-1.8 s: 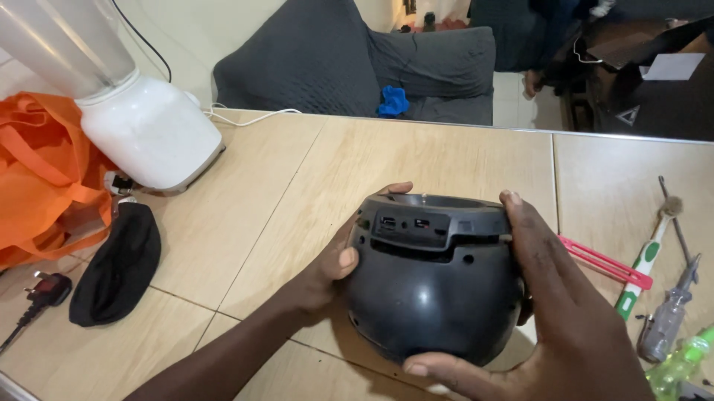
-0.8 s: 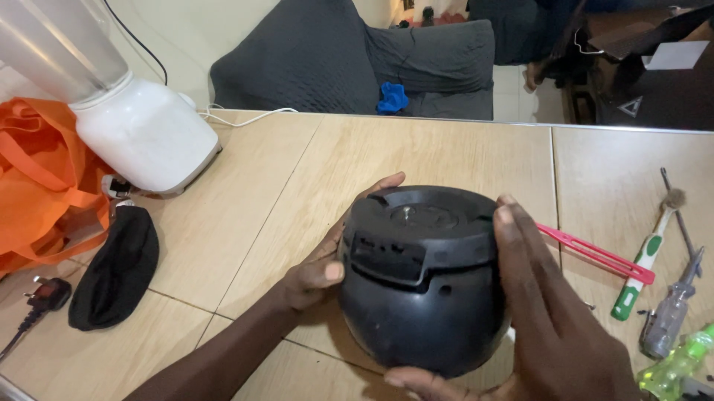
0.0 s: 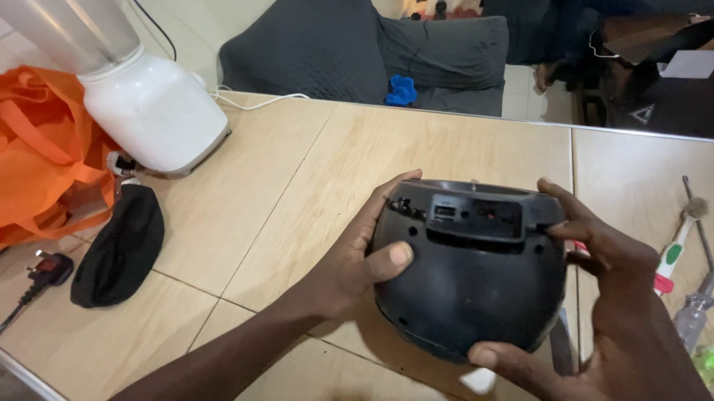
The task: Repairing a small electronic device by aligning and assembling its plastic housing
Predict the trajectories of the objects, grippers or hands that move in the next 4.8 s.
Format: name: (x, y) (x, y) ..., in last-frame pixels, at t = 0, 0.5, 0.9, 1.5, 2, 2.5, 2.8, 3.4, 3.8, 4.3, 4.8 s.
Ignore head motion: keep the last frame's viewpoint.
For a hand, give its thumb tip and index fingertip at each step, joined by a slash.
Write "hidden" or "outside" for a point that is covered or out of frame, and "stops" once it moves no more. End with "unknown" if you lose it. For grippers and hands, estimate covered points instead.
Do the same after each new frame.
black round speaker body with green circuit board: (469, 292) (465, 300) (463, 293) (462, 291) (465, 301) (465, 310) (466, 322) (470, 333) (471, 360) (454, 360) (462, 336)
black round speaker cover with buttons: (474, 203) (468, 205) (465, 200) (465, 196) (468, 207) (469, 213) (472, 226) (485, 264) (487, 303) (480, 296) (435, 207)
left hand: (406, 248)/(422, 175) (415, 285)/(408, 167) (409, 272)/(403, 162) (409, 268)/(407, 162) (417, 287)/(407, 166) (411, 290)/(410, 167) (413, 304)/(420, 197) (440, 370)/(431, 251) (414, 392)/(449, 209) (401, 398)/(428, 213) (351, 262)/(395, 194)
right hand: (481, 349)/(560, 223) (496, 358)/(525, 253) (492, 352)/(528, 226) (486, 340)/(523, 228) (486, 347)/(532, 241) (484, 368)/(562, 240) (478, 375)/(551, 238) (517, 371)/(566, 289) outside/(585, 302) (485, 400)/(606, 255) outside/(558, 297)

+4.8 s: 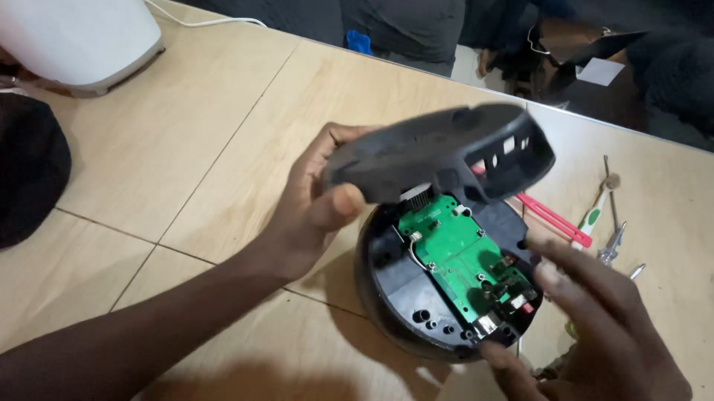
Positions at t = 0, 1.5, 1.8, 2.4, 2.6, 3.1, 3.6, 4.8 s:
black round speaker body with green circuit board: (446, 278) (446, 278) (446, 278) (446, 278) (446, 278) (446, 278) (446, 278) (441, 303)
black round speaker cover with buttons: (437, 154) (425, 153) (434, 175) (456, 218) (472, 234) (490, 263) (496, 277) (462, 263)
left hand: (353, 203)/(383, 141) (360, 165)/(373, 158) (370, 198)/(384, 159) (400, 272)/(404, 161) (410, 323)/(414, 156) (418, 359)/(439, 173) (428, 348)/(462, 182) (409, 305)/(448, 158)
right hand: (485, 346)/(542, 248) (510, 359)/(506, 312) (511, 353)/(491, 309) (623, 317)/(599, 271) (602, 341)/(592, 239) (484, 376)/(539, 290) (526, 345)/(542, 307) (608, 248)/(599, 242)

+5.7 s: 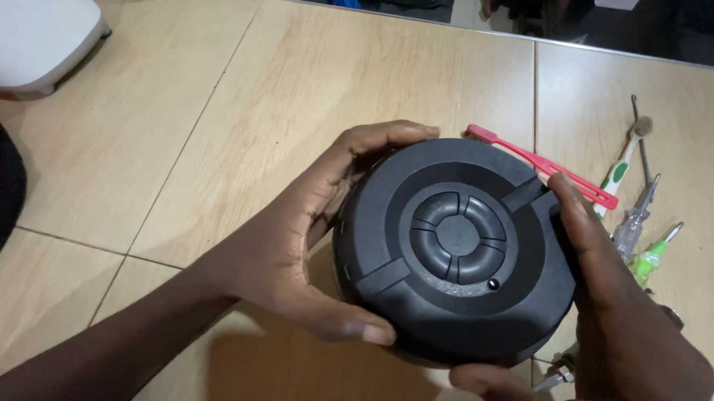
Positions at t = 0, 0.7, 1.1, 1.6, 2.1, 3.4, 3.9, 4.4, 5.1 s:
black round speaker body with green circuit board: (446, 295) (444, 302) (434, 315) (453, 349) (470, 298) (470, 298) (470, 298) (462, 315) (454, 331)
black round speaker cover with buttons: (460, 243) (457, 241) (453, 246) (474, 267) (364, 116) (471, 184) (434, 151) (504, 318) (464, 264)
left hand: (377, 339)/(425, 137) (381, 346)/(423, 140) (385, 353)/(414, 149) (397, 394)/(417, 157) (208, 149)/(326, 82) outside/(351, 63) (251, 293)/(366, 103) outside/(403, 143) outside/(443, 175)
right hand: (555, 177)/(545, 187) (458, 375)/(564, 204) (460, 378)/(563, 221) (485, 390)/(572, 205) (478, 386)/(585, 177) (588, 342)/(646, 196) (588, 331)/(524, 280) (582, 339)/(554, 318) (535, 361)/(552, 265)

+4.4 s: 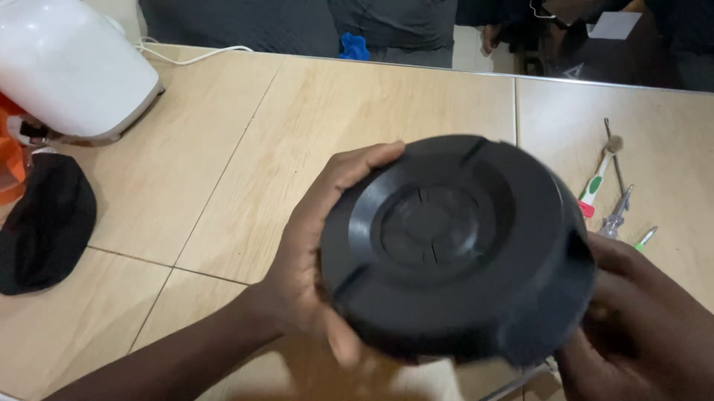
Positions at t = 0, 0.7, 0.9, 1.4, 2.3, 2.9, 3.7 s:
black round speaker body with green circuit board: (442, 273) (443, 297) (440, 300) (471, 289) (440, 282) (403, 291) (445, 282)
black round speaker cover with buttons: (448, 243) (446, 242) (446, 247) (444, 263) (438, 257) (410, 266) (412, 266)
left hand: (337, 362)/(390, 149) (387, 314)/(421, 172) (385, 322)/(418, 177) (391, 358)/(405, 167) (430, 337)/(432, 164) (442, 332)/(435, 171) (441, 338)/(420, 168)
right hand: (542, 296)/(523, 285) (517, 328)/(530, 252) (501, 336)/(518, 250) (469, 329)/(516, 255) (464, 366)/(499, 252) (460, 291)/(443, 282) (477, 287)/(425, 262)

